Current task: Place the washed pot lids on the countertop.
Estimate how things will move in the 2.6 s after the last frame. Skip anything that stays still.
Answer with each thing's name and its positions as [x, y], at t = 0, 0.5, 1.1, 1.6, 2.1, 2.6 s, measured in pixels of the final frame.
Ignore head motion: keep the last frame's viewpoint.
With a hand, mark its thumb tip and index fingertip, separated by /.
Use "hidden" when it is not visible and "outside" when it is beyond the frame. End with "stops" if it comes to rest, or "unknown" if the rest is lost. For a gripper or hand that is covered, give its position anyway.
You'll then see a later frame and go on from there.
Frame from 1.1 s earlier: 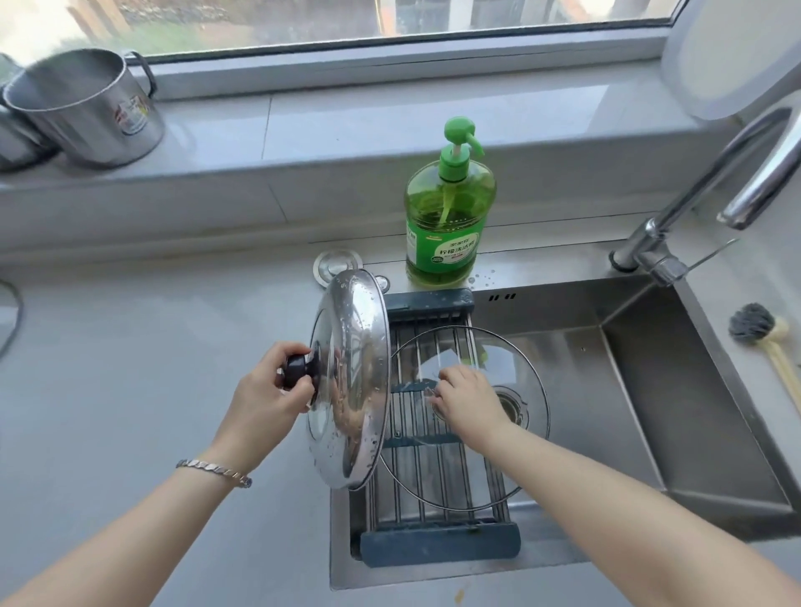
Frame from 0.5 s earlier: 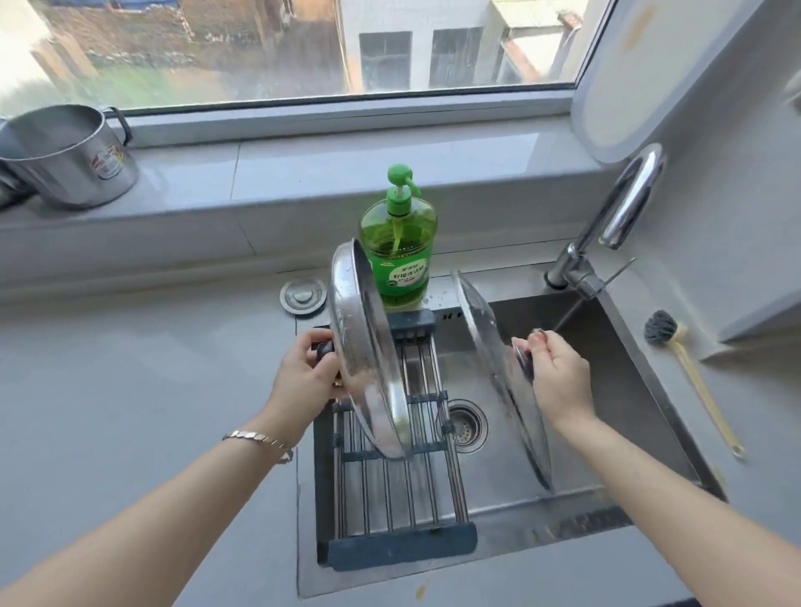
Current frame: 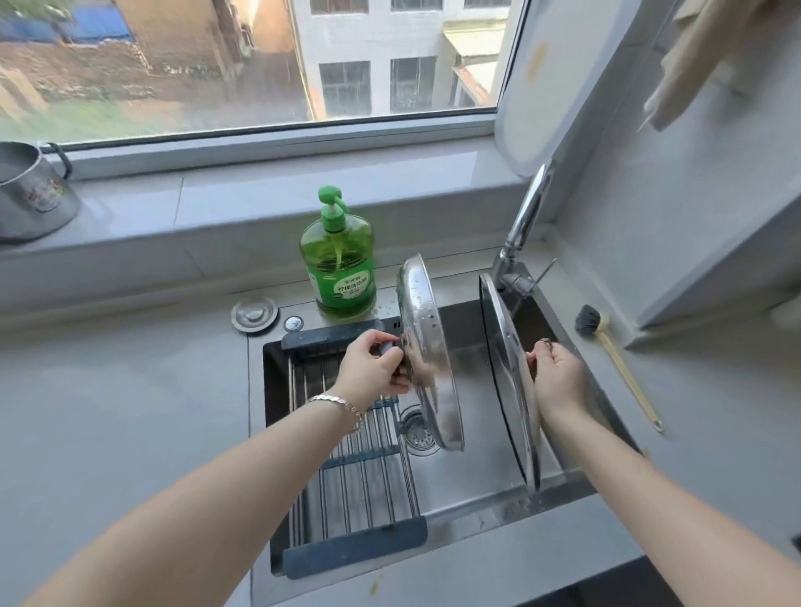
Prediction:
steel pot lid with black knob: [429, 354] [115, 441] outside outside outside outside
large glass pot lid with metal knob: [511, 379] [339, 416] outside outside outside outside
left hand: [395, 353]/[400, 345] [112, 421]/[116, 400] outside outside outside outside
right hand: [542, 340]/[526, 360] [347, 351]/[350, 366] outside outside outside outside

